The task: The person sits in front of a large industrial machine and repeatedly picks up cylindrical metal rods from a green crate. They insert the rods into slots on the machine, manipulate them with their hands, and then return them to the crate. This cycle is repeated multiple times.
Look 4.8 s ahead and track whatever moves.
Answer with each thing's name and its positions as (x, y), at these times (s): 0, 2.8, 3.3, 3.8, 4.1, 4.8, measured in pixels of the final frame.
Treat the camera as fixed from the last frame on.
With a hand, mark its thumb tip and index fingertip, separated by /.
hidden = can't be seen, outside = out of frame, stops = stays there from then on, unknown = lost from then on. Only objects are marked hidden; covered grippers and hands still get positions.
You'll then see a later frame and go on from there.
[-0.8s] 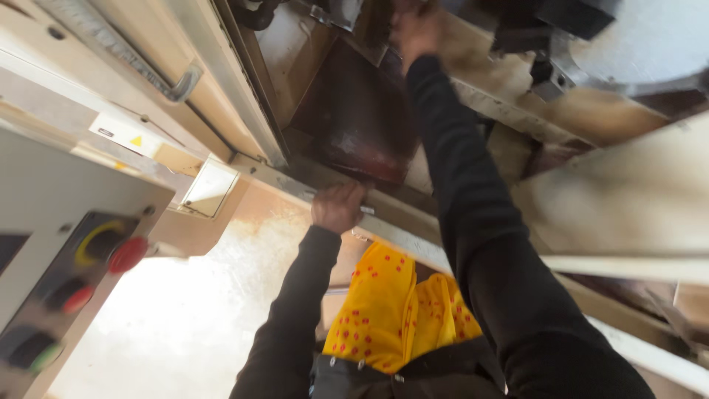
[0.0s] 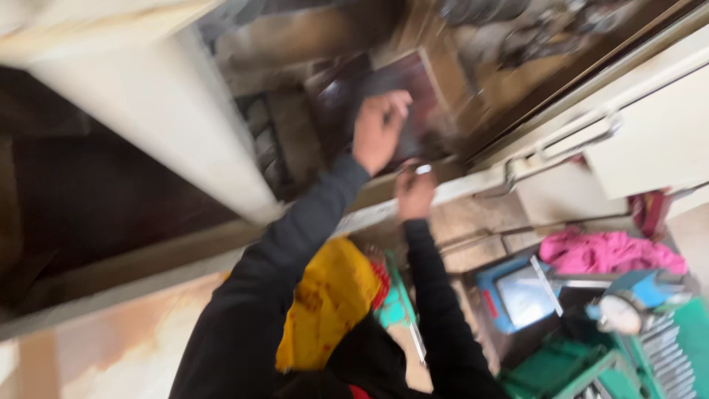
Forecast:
machined steel rod: (422, 170) (372, 202) (375, 201) (378, 199) stops
left hand: (408, 102)/(408, 97) (371, 208)/(367, 201) (374, 209)/(370, 200) (376, 207)/(372, 198) (376, 206)/(371, 200) (377, 207)/(371, 194)

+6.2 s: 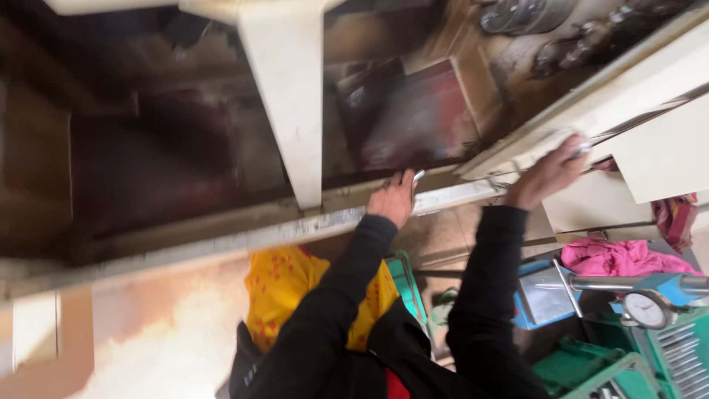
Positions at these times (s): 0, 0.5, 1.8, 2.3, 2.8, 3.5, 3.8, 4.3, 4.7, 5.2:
machined steel rod: (417, 178) hidden hidden hidden hidden (460, 313) (552, 322) (549, 315) (552, 315) (561, 310)
sliding machine door with handle and latch: (620, 105) (421, 142) (396, 150) (399, 196) (386, 184) (369, 170) stops
sliding machine door with handle: hidden outside hidden hidden hidden (212, 215) stops
left hand: (414, 185)/(410, 178) (262, 224)/(256, 210) unknown
right hand: (581, 136)/(571, 133) (384, 153)/(401, 128) (350, 140)/(376, 108) (370, 145)/(351, 135) (317, 214)/(330, 203) (459, 328)/(463, 325) (533, 314)/(539, 313) (521, 312)/(529, 316) (524, 310)/(531, 315) (533, 305)/(544, 312)

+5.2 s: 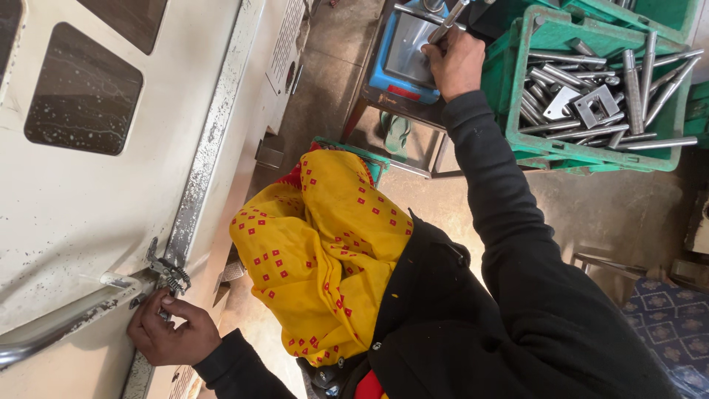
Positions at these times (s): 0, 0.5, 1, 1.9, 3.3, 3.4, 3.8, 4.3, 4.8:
machined steel rod: (448, 22) (447, 22) (420, 55) (438, 29) (451, 16) (450, 25) (446, 39) (452, 24) (462, 23)
left hand: (160, 301)/(167, 294) (160, 298)/(166, 292) (157, 297)/(164, 288) (160, 291)/(164, 282) (205, 284)/(206, 274) (242, 264)/(242, 256) (278, 119)/(278, 104) (256, 105)/(258, 103) (259, 100)/(262, 95)
right hand: (425, 48)/(438, 42) (422, 47)/(441, 24) (431, 81)/(433, 76) (421, 51)/(428, 41) (429, 41)/(434, 34) (428, 49)/(433, 43) (425, 62)/(432, 55) (428, 46)/(436, 40) (433, 50)/(439, 46)

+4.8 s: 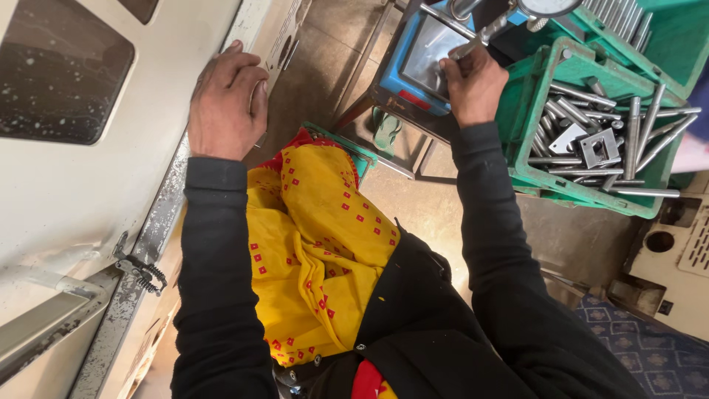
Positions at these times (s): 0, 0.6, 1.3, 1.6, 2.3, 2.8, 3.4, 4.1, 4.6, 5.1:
machined steel rod: (480, 39) (479, 53) (487, 40) (485, 40) (472, 48) (490, 153) (584, 138) (394, 213) (326, 242) (307, 258)
square metal gauge with cutout: (598, 150) (598, 150) (598, 150) (598, 150) (598, 150) (598, 150) (572, 145) (334, 234) (311, 241) (304, 251)
left hand: (257, 86)/(261, 80) (263, 84)/(264, 80) (264, 85)/(265, 82) (263, 86)/(264, 82) (254, 84)/(259, 80) (227, 85)/(240, 83) (275, 201)/(278, 194) (316, 213)/(333, 201) (287, 224)/(310, 221) (286, 230)/(310, 231)
right hand: (445, 60)/(453, 57) (446, 72)/(452, 67) (451, 59)/(460, 54) (450, 60)/(459, 55) (444, 65)/(452, 58) (494, 157)/(482, 151) (555, 149)/(596, 139) (388, 205)/(374, 199) (340, 245)/(338, 241) (329, 260)/(319, 248)

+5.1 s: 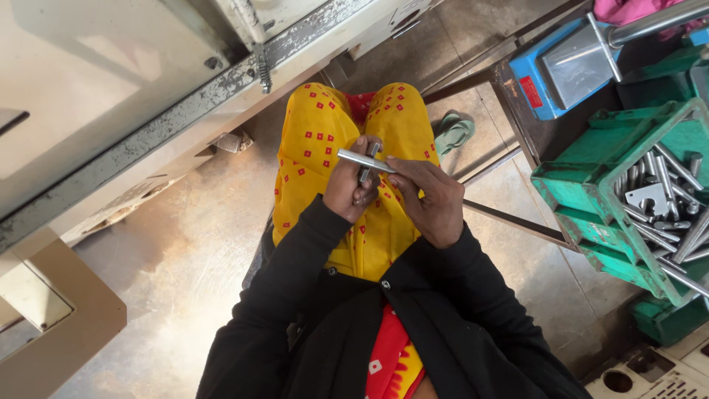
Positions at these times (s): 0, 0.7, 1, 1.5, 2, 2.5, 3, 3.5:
machined steel rod: (374, 164) (398, 212) (655, 187) (694, 222) (578, 195) (427, 160) (455, 188) (404, 177)
square metal gauge with cutout: (369, 162) (375, 177) (373, 181) (579, 195) (637, 187) stops
flat metal gauge plate: (647, 201) (647, 201) (647, 201) (696, 212) (596, 193) (419, 162) (394, 155) (417, 170)
left hand: (360, 139)/(378, 153) (370, 152)/(379, 163) (367, 158)/(377, 168) (575, 196)/(592, 179) (550, 178)/(563, 166) (398, 143)/(413, 147) (383, 129)/(399, 141) (399, 135)/(412, 156)
right hand: (390, 178)/(392, 160) (383, 194)/(396, 198) (617, 197)/(637, 194) (665, 219)/(685, 228) (572, 212)/(585, 199) (435, 179)/(443, 158) (451, 196)/(456, 184) (422, 193)/(423, 180)

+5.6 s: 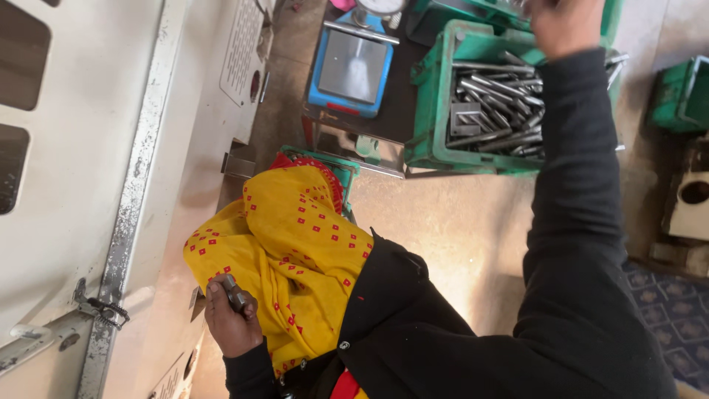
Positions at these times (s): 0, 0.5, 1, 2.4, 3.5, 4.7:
flat metal gauge plate: (232, 293) (222, 327) (245, 328) (504, 106) hidden (399, 275)
bunch of steel rods: hidden (511, 47) (533, 89) (267, 286) (269, 278) (225, 324)
left hand: (211, 285)/(226, 279) (211, 295)/(227, 289) (241, 284)/(248, 271) (259, 274)/(264, 263) (261, 269)/(266, 256) (217, 330)/(188, 337)
right hand: (524, 25)/(515, 31) (516, 59)/(515, 54) (520, 106)/(514, 93) (519, 95)/(525, 91) (460, 151)/(471, 134) (187, 288)/(172, 302)

